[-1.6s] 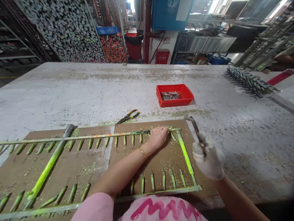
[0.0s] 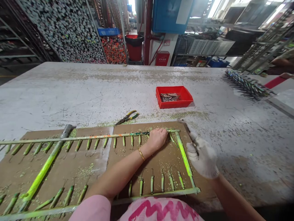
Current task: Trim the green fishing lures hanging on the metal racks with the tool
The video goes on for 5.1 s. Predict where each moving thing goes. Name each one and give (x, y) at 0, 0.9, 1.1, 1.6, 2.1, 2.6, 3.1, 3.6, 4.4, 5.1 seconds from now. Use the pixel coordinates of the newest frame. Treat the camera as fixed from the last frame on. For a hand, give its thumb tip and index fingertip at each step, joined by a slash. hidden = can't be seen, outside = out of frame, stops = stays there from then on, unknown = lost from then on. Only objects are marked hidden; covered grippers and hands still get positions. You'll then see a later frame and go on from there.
bent metal hand tool: (189, 133) (185, 139) (177, 141) (189, 134) (180, 138) (195, 131) (180, 140) (196, 132) (182, 139) (186, 133)
right hand: (185, 144)/(184, 134) (187, 147)/(184, 138) (184, 148)/(181, 139) (186, 147)/(184, 136) (186, 145)/(182, 136) (188, 146)/(188, 135) (186, 145)/(183, 136) (188, 145)/(188, 135) (186, 144)/(184, 134) (185, 144)/(185, 133)

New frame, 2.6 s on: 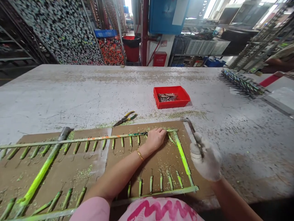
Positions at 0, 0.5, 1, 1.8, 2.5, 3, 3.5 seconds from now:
bent metal hand tool: (193, 131) (178, 139) (194, 131) (180, 138) (184, 133) (179, 136) (184, 135)

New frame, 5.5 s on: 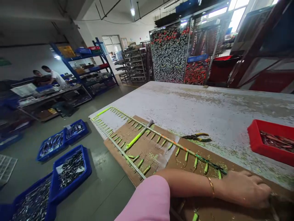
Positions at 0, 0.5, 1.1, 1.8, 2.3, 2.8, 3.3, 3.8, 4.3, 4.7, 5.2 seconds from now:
bent metal hand tool: hidden hidden outside outside (293, 215) outside outside outside outside outside outside

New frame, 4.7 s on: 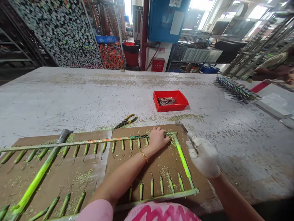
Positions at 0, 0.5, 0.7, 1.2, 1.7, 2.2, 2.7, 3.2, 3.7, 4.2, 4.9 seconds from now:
bent metal hand tool: (188, 134) (178, 141) (184, 134) (183, 138) (177, 141) (187, 136) (179, 142) (189, 134) (178, 141) (185, 134) (179, 138)
right hand: (188, 144)/(185, 134) (187, 146)/(180, 137) (188, 144)/(183, 135) (188, 146)/(184, 136) (187, 149)/(180, 140) (189, 147)/(185, 137) (187, 148)/(181, 139) (190, 145)/(187, 135) (186, 146)/(180, 138) stops

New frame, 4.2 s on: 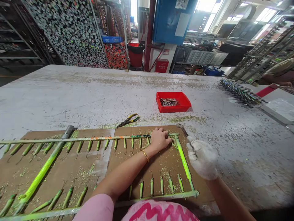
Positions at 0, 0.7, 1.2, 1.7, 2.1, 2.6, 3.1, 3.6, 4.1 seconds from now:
bent metal hand tool: (187, 136) (181, 139) (185, 139) (180, 140) (182, 143) (188, 137) (185, 140) (181, 139) (185, 139)

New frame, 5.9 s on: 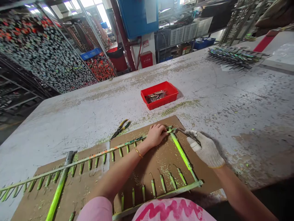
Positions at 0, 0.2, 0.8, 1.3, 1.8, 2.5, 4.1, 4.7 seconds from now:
bent metal hand tool: (187, 134) (188, 134) (177, 133) (182, 127) (183, 128) (184, 128) hidden (192, 119)
right hand: (189, 138)/(186, 132) (191, 138)/(188, 132) (182, 138)/(177, 130) (186, 134)/(183, 126) unknown

